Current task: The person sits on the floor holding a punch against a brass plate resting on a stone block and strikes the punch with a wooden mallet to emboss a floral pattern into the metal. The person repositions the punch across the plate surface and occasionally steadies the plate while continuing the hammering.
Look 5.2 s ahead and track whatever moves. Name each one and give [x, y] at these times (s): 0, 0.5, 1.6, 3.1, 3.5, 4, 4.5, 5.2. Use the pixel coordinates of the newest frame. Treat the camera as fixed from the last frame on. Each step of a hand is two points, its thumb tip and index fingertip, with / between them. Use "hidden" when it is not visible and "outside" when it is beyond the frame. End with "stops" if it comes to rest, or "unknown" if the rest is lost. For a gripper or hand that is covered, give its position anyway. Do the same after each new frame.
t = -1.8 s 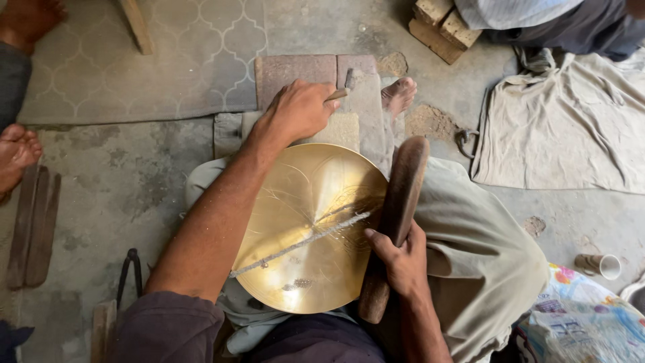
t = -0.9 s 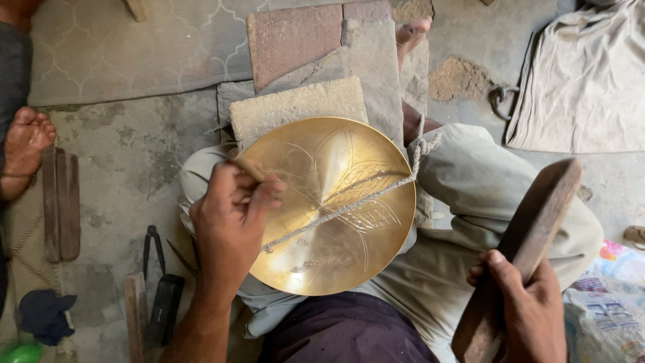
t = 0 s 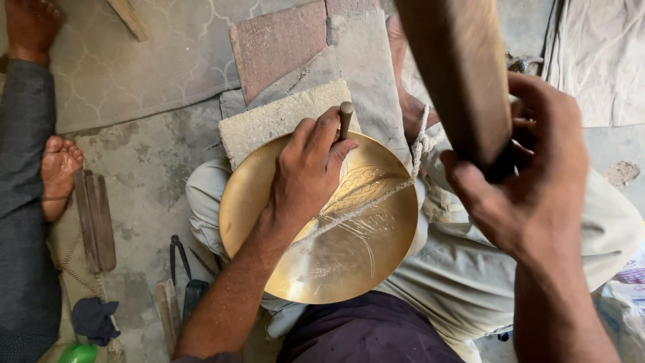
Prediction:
metal punch: [344, 123] [345, 130] [361, 137] [370, 155] [365, 159] [356, 165] [348, 167] [337, 174]
wooden mallet bar: [466, 91] [459, 114] [455, 120] [447, 172] [480, 189] [456, 183] [416, 177] [396, 174]
left hand: [355, 145]/[340, 108] [356, 150]/[341, 117] [364, 163]/[358, 126] [356, 176]/[363, 150] [352, 180]/[358, 152] [346, 186]/[351, 159] [339, 189]/[341, 164] [335, 196]/[329, 169]
right hand: [450, 155]/[499, 88] [479, 118]/[471, 90] [475, 156]/[486, 125] [459, 222]/[465, 185] [451, 214]/[461, 184] [451, 223]/[475, 193] [440, 205]/[446, 173] [436, 213]/[437, 171]

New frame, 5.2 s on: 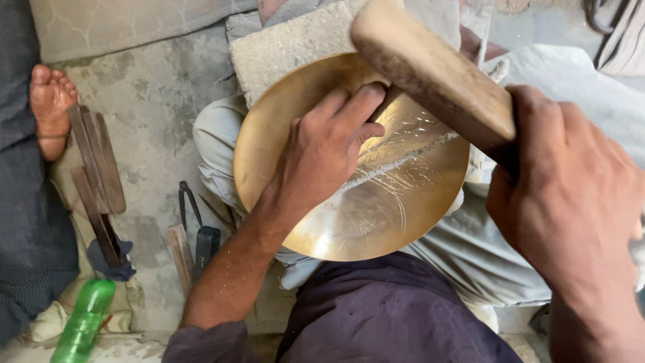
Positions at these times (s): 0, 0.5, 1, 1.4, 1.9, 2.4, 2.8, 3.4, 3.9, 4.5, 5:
metal punch: [386, 102] [332, 52] [379, 34] [370, 34] [356, 34] [339, 48] [337, 59] [332, 66] [337, 78] [348, 86] [366, 87]
wooden mallet bar: [469, 101] [576, 112] [589, 46] outside outside outside outside outside [474, 5] outside [559, 24]
left hand: [379, 131]/[379, 94] [358, 77]/[331, 42] [379, 71]/[374, 15] [371, 69]/[362, 18] [363, 66]/[348, 13] [361, 71]/[332, 36] [362, 79]/[329, 45] [357, 88]/[325, 56] [361, 94]/[329, 66] [368, 108]/[342, 79] [371, 112]/[360, 75]
right hand: [514, 153]/[535, 94] [525, 167]/[550, 157] [533, 105]/[618, 17] [567, 32]/outside outside outside outside outside [567, 11]/outside [569, 30]/outside [574, 81]/[556, 44]

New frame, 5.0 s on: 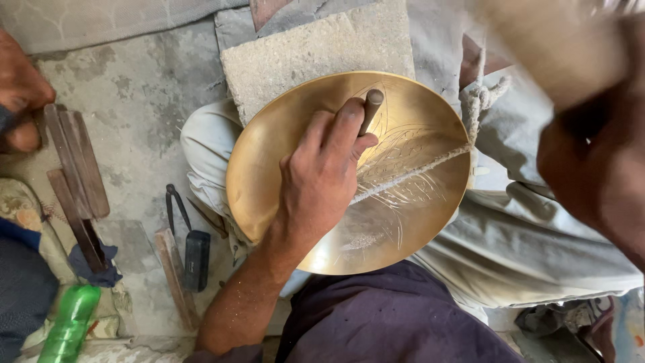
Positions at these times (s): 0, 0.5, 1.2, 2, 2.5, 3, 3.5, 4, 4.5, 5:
metal punch: [368, 113] [207, 167] [237, 266] [209, 248] [223, 209] [211, 184] [233, 199] [274, 133] [402, 78] [435, 89]
wooden mallet bar: [564, 61] outside outside outside [631, 254] [632, 227] [524, 156] [485, 117] [571, 105] outside
round brass plate: [349, 172] [349, 172] [349, 172] [349, 172] [349, 172] [349, 172] [341, 183] [345, 177] [341, 172] [341, 172]
left hand: [373, 136]/[363, 103] [252, 171]/[228, 164] [262, 276]/[231, 251] [234, 264]/[220, 253] [247, 215]/[220, 198] [226, 180]/[201, 171] [258, 203]/[227, 188] [302, 148]/[282, 131] [418, 98]/[403, 45] [417, 113]/[443, 59]
right hand: [575, 117]/[560, 81] [633, 270]/outside [613, 319]/outside [610, 265]/[637, 243] [574, 256]/[608, 232] [590, 217]/[624, 199] [466, 206]/[492, 122] [462, 190]/[478, 125] [529, 171]/[572, 107] [593, 127]/outside

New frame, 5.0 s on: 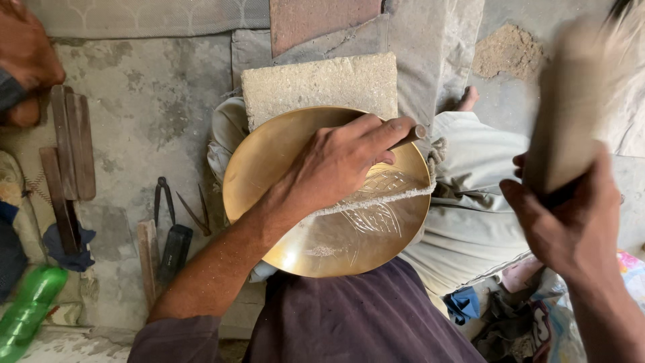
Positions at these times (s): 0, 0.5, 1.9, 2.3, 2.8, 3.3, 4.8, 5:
metal punch: [405, 139] [358, 141] hidden [374, 146] [429, 165] [396, 139] [348, 150] [345, 156]
wooden mallet bar: [564, 131] [467, 124] [401, 132] [492, 135] [542, 186] [547, 143] [458, 116] [449, 124]
left hand: [390, 155]/[412, 120] [373, 146]/[355, 137] [351, 161]/[345, 157] [386, 156]/[372, 134] [394, 162]/[421, 152] [392, 158]/[401, 120] [364, 154]/[345, 153] [363, 157]/[345, 153]
right hand: [512, 185]/[549, 146] [529, 146]/[515, 97] [484, 122]/[445, 75] [543, 148]/[536, 103] [517, 192]/[547, 186] [511, 172]/[545, 143] [524, 124]/[497, 80] [520, 137]/[483, 87]

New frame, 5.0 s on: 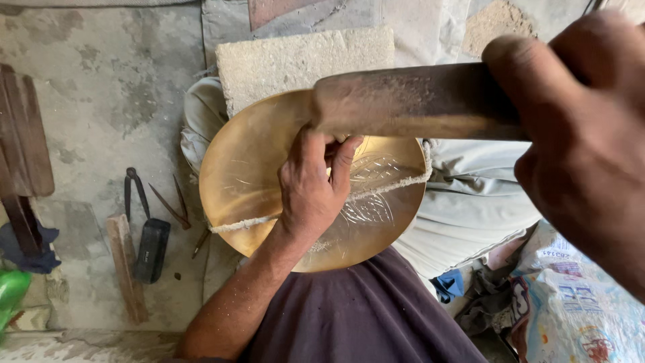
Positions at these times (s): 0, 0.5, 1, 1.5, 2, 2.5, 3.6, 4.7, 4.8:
metal punch: [338, 140] [404, 128] [407, 143] [393, 128] [382, 124] [328, 129] [403, 136] [312, 173] [317, 172]
wooden mallet bar: [459, 103] [555, 131] [483, 168] [489, 161] [502, 137] [461, 85] [541, 153] [402, 136] [362, 164]
left hand: [358, 141]/[337, 136] [371, 139]/[398, 123] [374, 149]/[405, 131] [379, 145]/[395, 115] [369, 143]/[377, 115] [350, 143]/[328, 131] [363, 145]/[397, 124] [327, 166]/[318, 167] [326, 173]/[320, 177]
right hand: [537, 117]/[502, 59] [539, 163]/[539, 124] [505, 189]/[513, 163] [516, 177]/[514, 146] [516, 170]/[528, 146] [543, 141]/[520, 72] [496, 178]/[515, 159] [477, 142]/[441, 101] [462, 143]/[422, 102]

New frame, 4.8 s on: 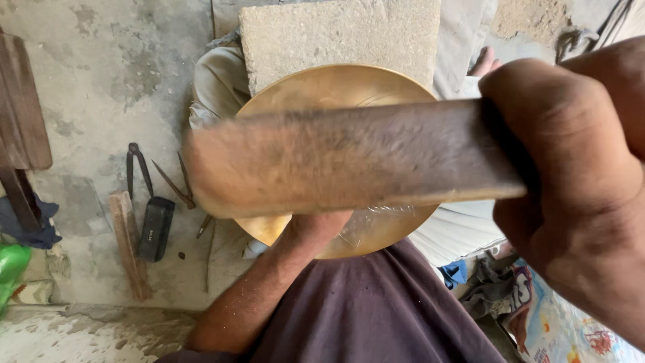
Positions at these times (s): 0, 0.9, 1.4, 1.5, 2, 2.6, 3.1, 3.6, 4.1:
metal punch: [345, 157] [400, 146] [435, 139] [442, 146] [412, 107] [418, 115] [385, 104] [414, 122] [369, 124]
wooden mallet bar: [413, 153] [500, 99] [512, 164] [546, 185] [495, 176] [571, 127] [529, 142] [581, 120] [511, 93]
left hand: [353, 158]/[347, 162] [379, 141]/[360, 131] [394, 137]/[431, 130] [406, 142]/[439, 136] [412, 132]/[420, 92] [406, 136]/[422, 104] [398, 128]/[396, 92] [393, 141]/[410, 113] [383, 140]/[367, 119]
right hand: [533, 135]/[500, 87] [590, 130]/[571, 41] [538, 199]/[551, 174] [519, 194]/[545, 184] [501, 193]/[519, 163] [557, 158]/[563, 128] [555, 169]/[565, 143] [549, 156]/[583, 114] [559, 126]/[555, 74]

